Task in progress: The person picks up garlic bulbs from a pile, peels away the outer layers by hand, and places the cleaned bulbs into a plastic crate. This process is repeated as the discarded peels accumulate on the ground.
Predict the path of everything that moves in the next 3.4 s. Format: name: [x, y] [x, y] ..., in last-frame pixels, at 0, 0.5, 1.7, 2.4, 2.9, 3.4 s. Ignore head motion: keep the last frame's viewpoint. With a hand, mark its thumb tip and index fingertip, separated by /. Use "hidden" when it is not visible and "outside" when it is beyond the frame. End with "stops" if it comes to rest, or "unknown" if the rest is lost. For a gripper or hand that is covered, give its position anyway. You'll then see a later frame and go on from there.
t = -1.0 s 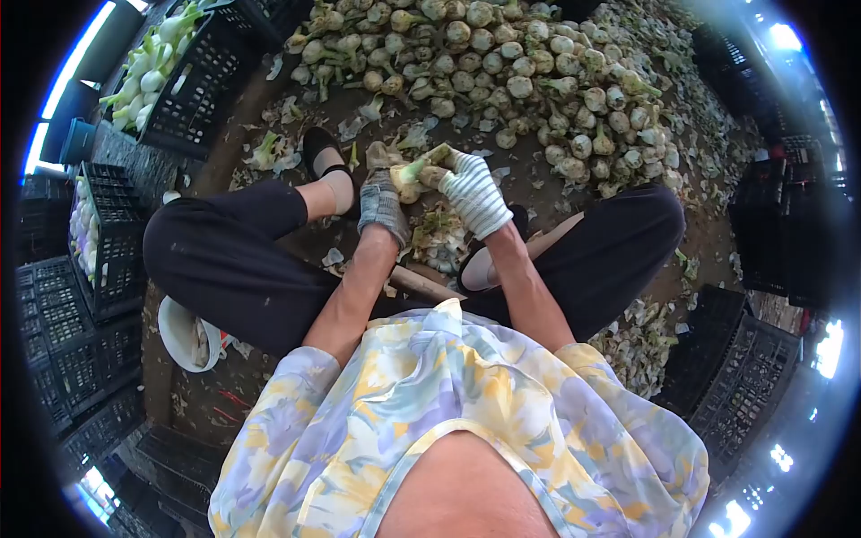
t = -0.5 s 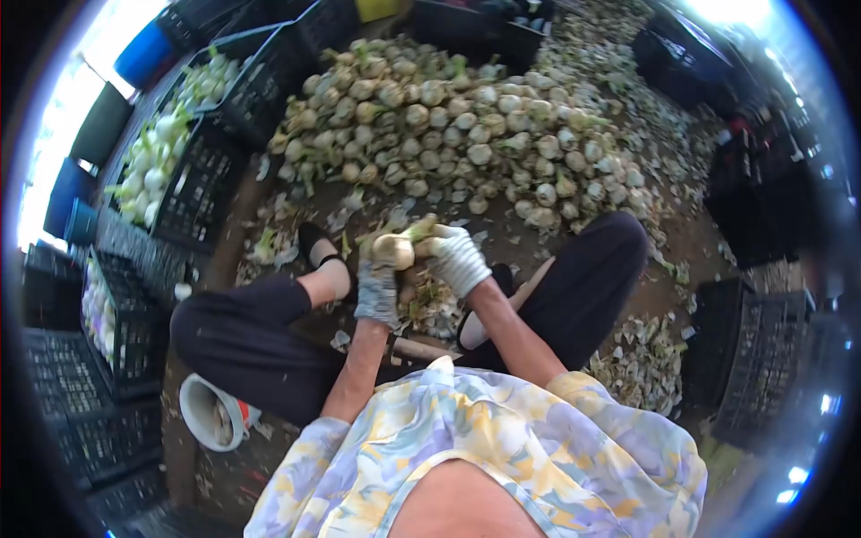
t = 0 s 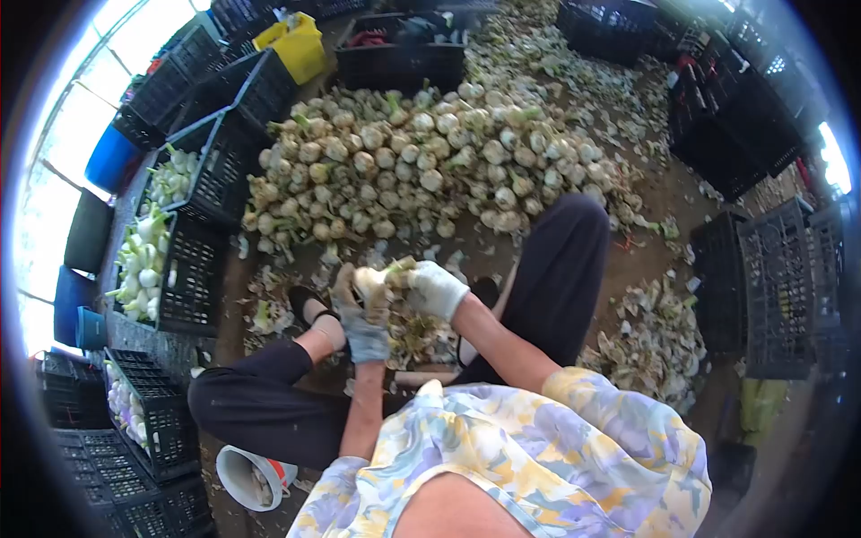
garlic bulb with green stem: [370, 281] [383, 291] [361, 292] [371, 297] [373, 295] [156, 268]
left hand: [382, 286]/[356, 271] [362, 282]/[372, 283] [335, 281]/[351, 273] [344, 283]/[347, 277] [341, 295]/[354, 289] [148, 282]/[161, 269]
right hand: [393, 283]/[386, 277] [398, 285]/[391, 280] [375, 300]/[368, 261] [383, 301]/[381, 291] [384, 293]/[372, 280] [391, 278]/[392, 282]

